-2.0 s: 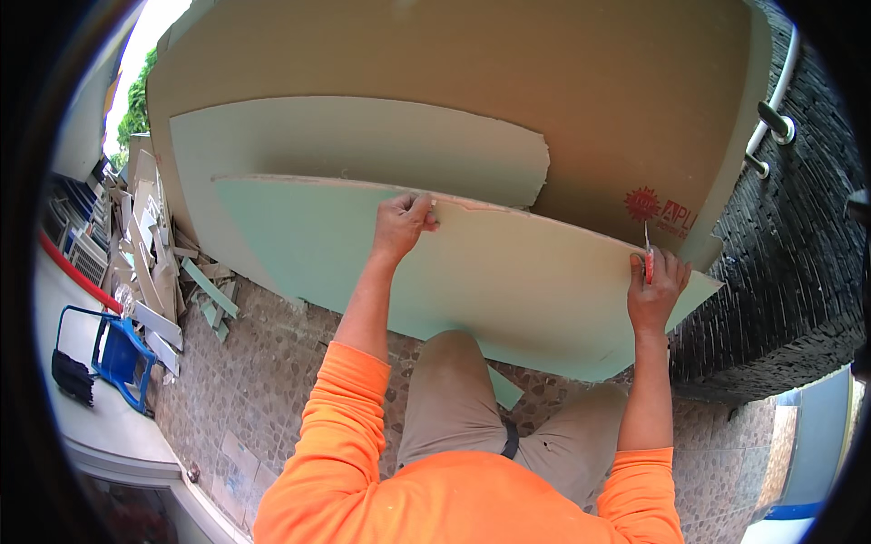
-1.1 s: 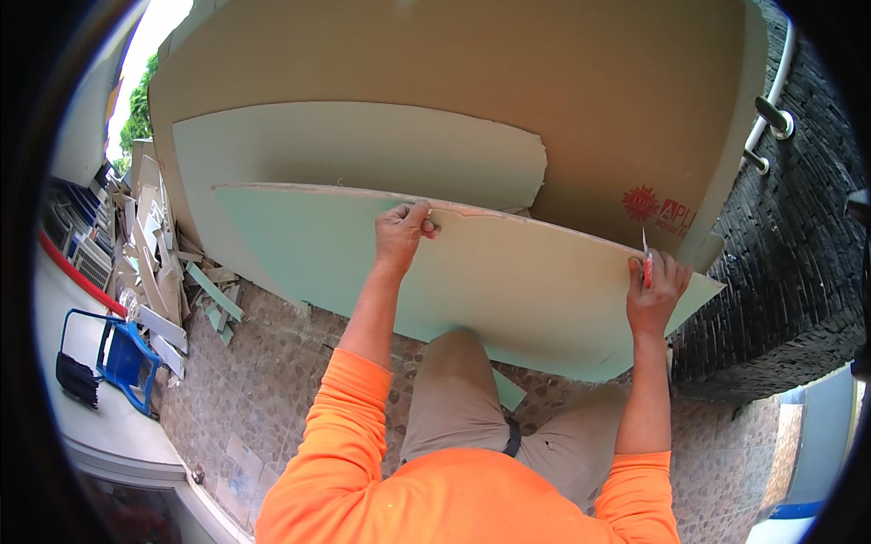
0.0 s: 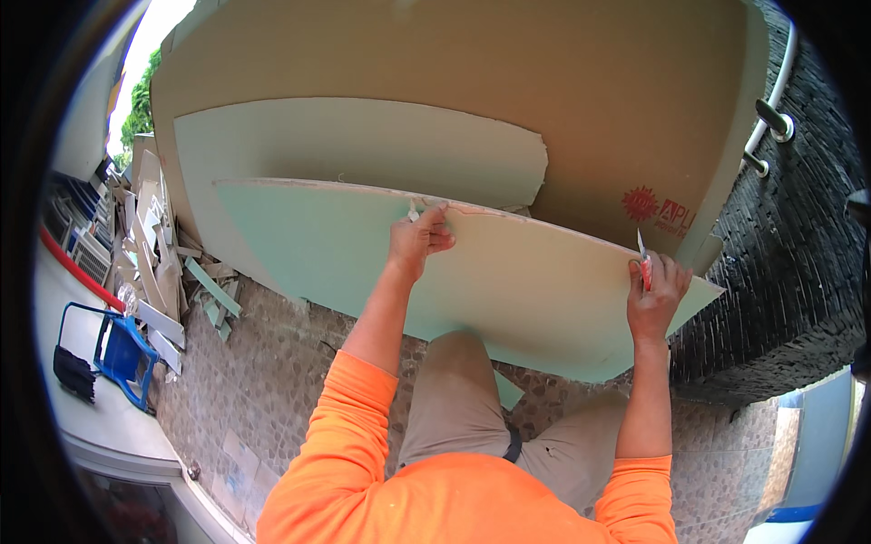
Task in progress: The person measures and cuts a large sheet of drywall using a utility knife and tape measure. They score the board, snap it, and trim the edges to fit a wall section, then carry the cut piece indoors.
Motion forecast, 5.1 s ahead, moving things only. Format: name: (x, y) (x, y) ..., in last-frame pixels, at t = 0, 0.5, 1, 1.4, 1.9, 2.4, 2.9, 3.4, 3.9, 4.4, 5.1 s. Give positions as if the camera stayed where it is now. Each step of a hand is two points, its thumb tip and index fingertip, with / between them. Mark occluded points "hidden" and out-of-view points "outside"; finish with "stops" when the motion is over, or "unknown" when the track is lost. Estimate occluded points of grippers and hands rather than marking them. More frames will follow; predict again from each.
torn scrap of drywall paper: (414, 212) (435, 216) (432, 216) (434, 219) (353, 160) hidden hidden hidden hidden hidden hidden
left hand: (442, 205)/(439, 220) (438, 218)/(442, 225) (452, 214)/(453, 229) (448, 218)/(450, 232) (357, 153)/(354, 169) (444, 197)/(406, 196) (429, 204)/(424, 225) (415, 179)/(388, 214) (398, 188)/(403, 205) (383, 187)/(388, 196) (361, 162)/(329, 157)

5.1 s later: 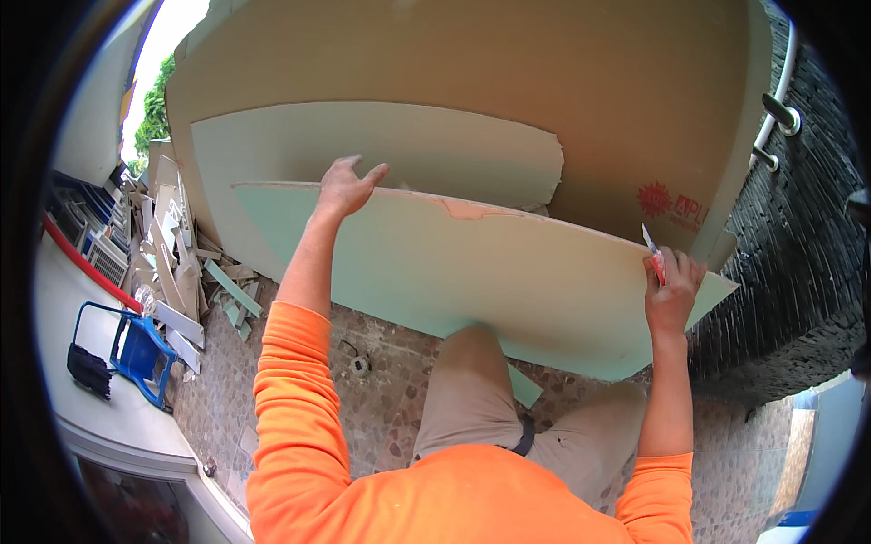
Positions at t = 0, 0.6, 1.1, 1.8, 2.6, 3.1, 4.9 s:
large green drywall sheet: (483, 272) (486, 274) (485, 273) (483, 273) (482, 274) (480, 275) (551, 300)
red utility knife: (657, 262) (657, 266) (657, 269) (657, 263) (656, 268) (656, 270) (712, 331)
left hand: (382, 163)/(350, 159) (341, 183)/(347, 201) (355, 190)/(366, 214) (452, 258)/(441, 260) (424, 246)/(414, 252) (424, 228)/(411, 212) (510, 249)/(476, 238)
right hand: (649, 263)/(663, 248) (649, 266)/(664, 251) (649, 270)/(665, 253) (649, 267)/(664, 251) (649, 271)/(664, 253) (648, 273)/(664, 256) (719, 317)/(707, 308)

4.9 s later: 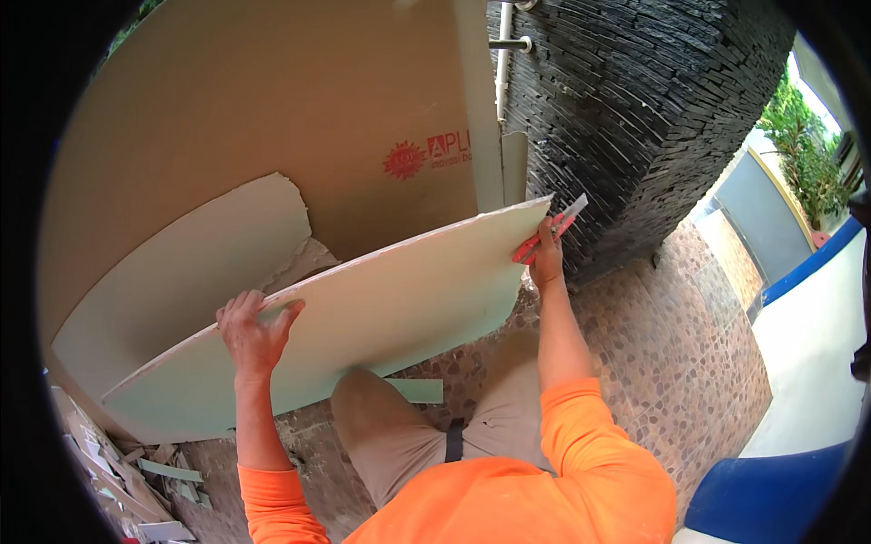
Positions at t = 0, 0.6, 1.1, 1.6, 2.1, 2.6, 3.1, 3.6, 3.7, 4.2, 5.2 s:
large green drywall sheet: (361, 320) (369, 321) (371, 324) (378, 313) (374, 315) (390, 313) (393, 302) (388, 303) (390, 301) (397, 300) (391, 294)
red utility knife: (548, 231) (548, 243) (516, 241) (525, 244) (516, 234) (510, 258) (492, 334) (487, 331) (493, 338) (486, 341) (518, 333)
left hand: (294, 305)/(262, 316) (297, 327)/(265, 337) (316, 320)/(284, 307) (377, 269)/(335, 279) (379, 275)/(341, 284) (376, 278)/(338, 290) (374, 277)/(343, 282) (366, 273)/(331, 283) (370, 270)/(334, 280) (371, 275)/(334, 286) (374, 269)/(338, 280)
right hand: (546, 215)/(530, 214) (548, 228)/(532, 226) (517, 198)/(491, 212) (517, 247)/(522, 237) (511, 242)/(515, 229) (502, 272)/(511, 267) (492, 341)/(499, 340) (492, 344)/(496, 342) (495, 347)/(499, 346) (494, 352)/(494, 349) (513, 335)/(517, 332)

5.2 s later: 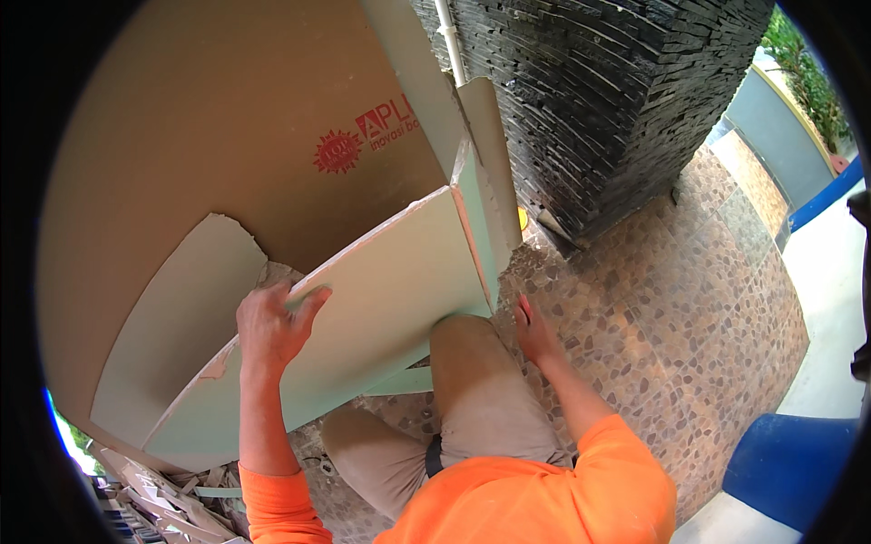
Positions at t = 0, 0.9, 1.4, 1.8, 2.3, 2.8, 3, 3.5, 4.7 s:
large green drywall sheet: (351, 313) (347, 320) (346, 316) (344, 328) (293, 374) (265, 388) (266, 378) (279, 391) hidden
red utility knife: (524, 307) (479, 250) (524, 319) (517, 310) (405, 195) (227, 358) (225, 333) (207, 335) (496, 314)
left hand: (324, 292)/(292, 312) (328, 286)/(291, 307) (327, 281)/(289, 303) (331, 281)/(296, 299) (352, 280)/(326, 277) (358, 352)/(337, 332) (351, 401)/(330, 388) (226, 401)/(179, 394) unknown
right hand: (518, 312)/(523, 306) (476, 266)/(492, 262) (517, 324)/(527, 317) (514, 316)/(520, 311) (357, 195)/(368, 166) (229, 365)/(224, 352) (227, 341)/(225, 329) (199, 353)/(210, 343) (487, 279)/(484, 260)

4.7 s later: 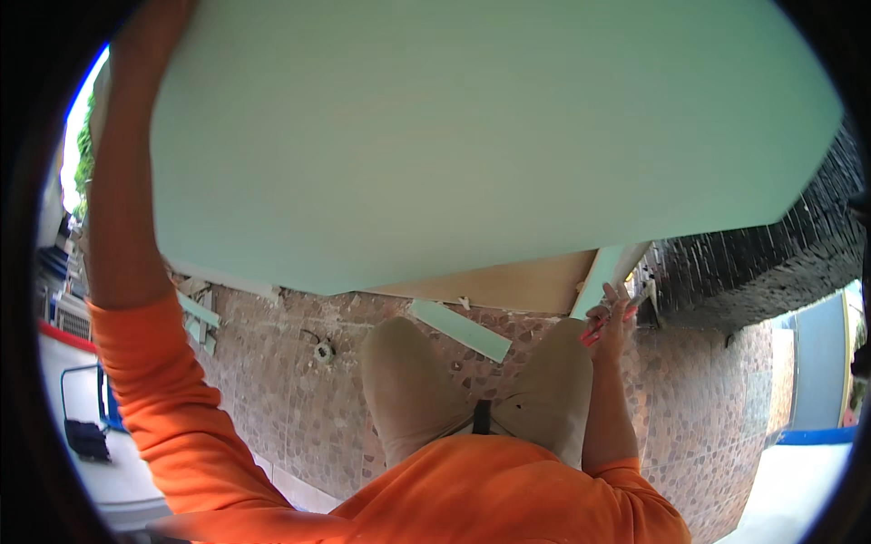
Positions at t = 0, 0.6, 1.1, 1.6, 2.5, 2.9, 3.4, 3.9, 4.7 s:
large green drywall sheet: hidden (419, 173) (460, 156) (458, 90) (473, 87) (480, 89) (491, 91) (472, 115) (463, 133)
red utility knife: (608, 324) (629, 242) (694, 194) (643, 186) (620, 169) (679, 201) (620, 222) (600, 194) (626, 223)
right hand: (628, 295)/(622, 281) (624, 210)/(620, 213) (669, 160)/(683, 150) (619, 173)/(630, 162) (603, 156)/(609, 144) (674, 175)/(662, 181) (618, 211)/(613, 203) (577, 187)/(594, 186) (602, 191)/(623, 196)

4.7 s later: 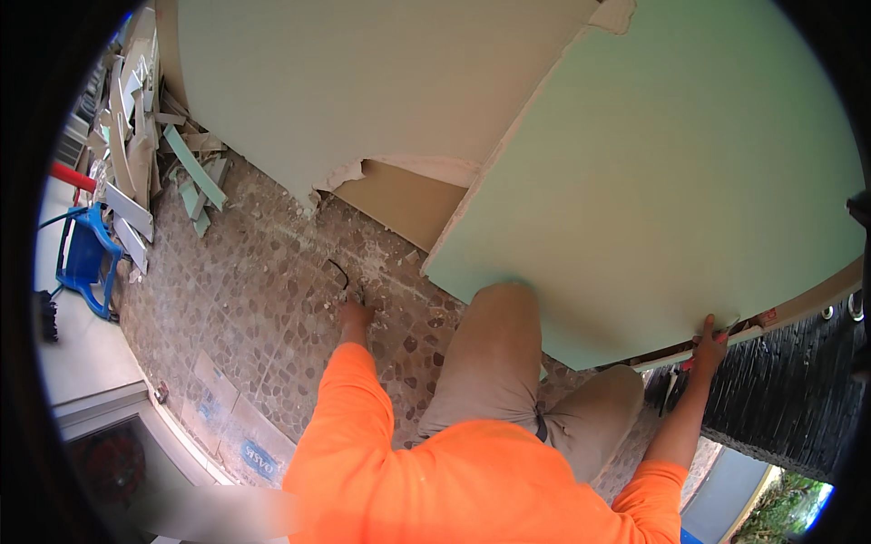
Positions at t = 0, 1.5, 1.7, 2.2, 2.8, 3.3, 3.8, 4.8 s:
large green drywall sheet: (653, 184) (742, 172) (777, 206) stops
red utility knife: (705, 347) (703, 334) (683, 347) (668, 354) (731, 345) (785, 264) (786, 264) (779, 258)
tape measure: (355, 296) (630, 325) (656, 332) (666, 387) (700, 306) outside outside outside
left hand: (376, 308)/(347, 290) (600, 281)/(617, 292) (623, 272)/(638, 291) (659, 356)/(643, 339) (663, 281)/(647, 230) outside outside outside
right hand: (710, 314)/(714, 320) (696, 315)/(708, 324) (678, 329)/(691, 320) (647, 358)/(647, 335) (731, 328)/(732, 324) (803, 241)/(802, 238) stops

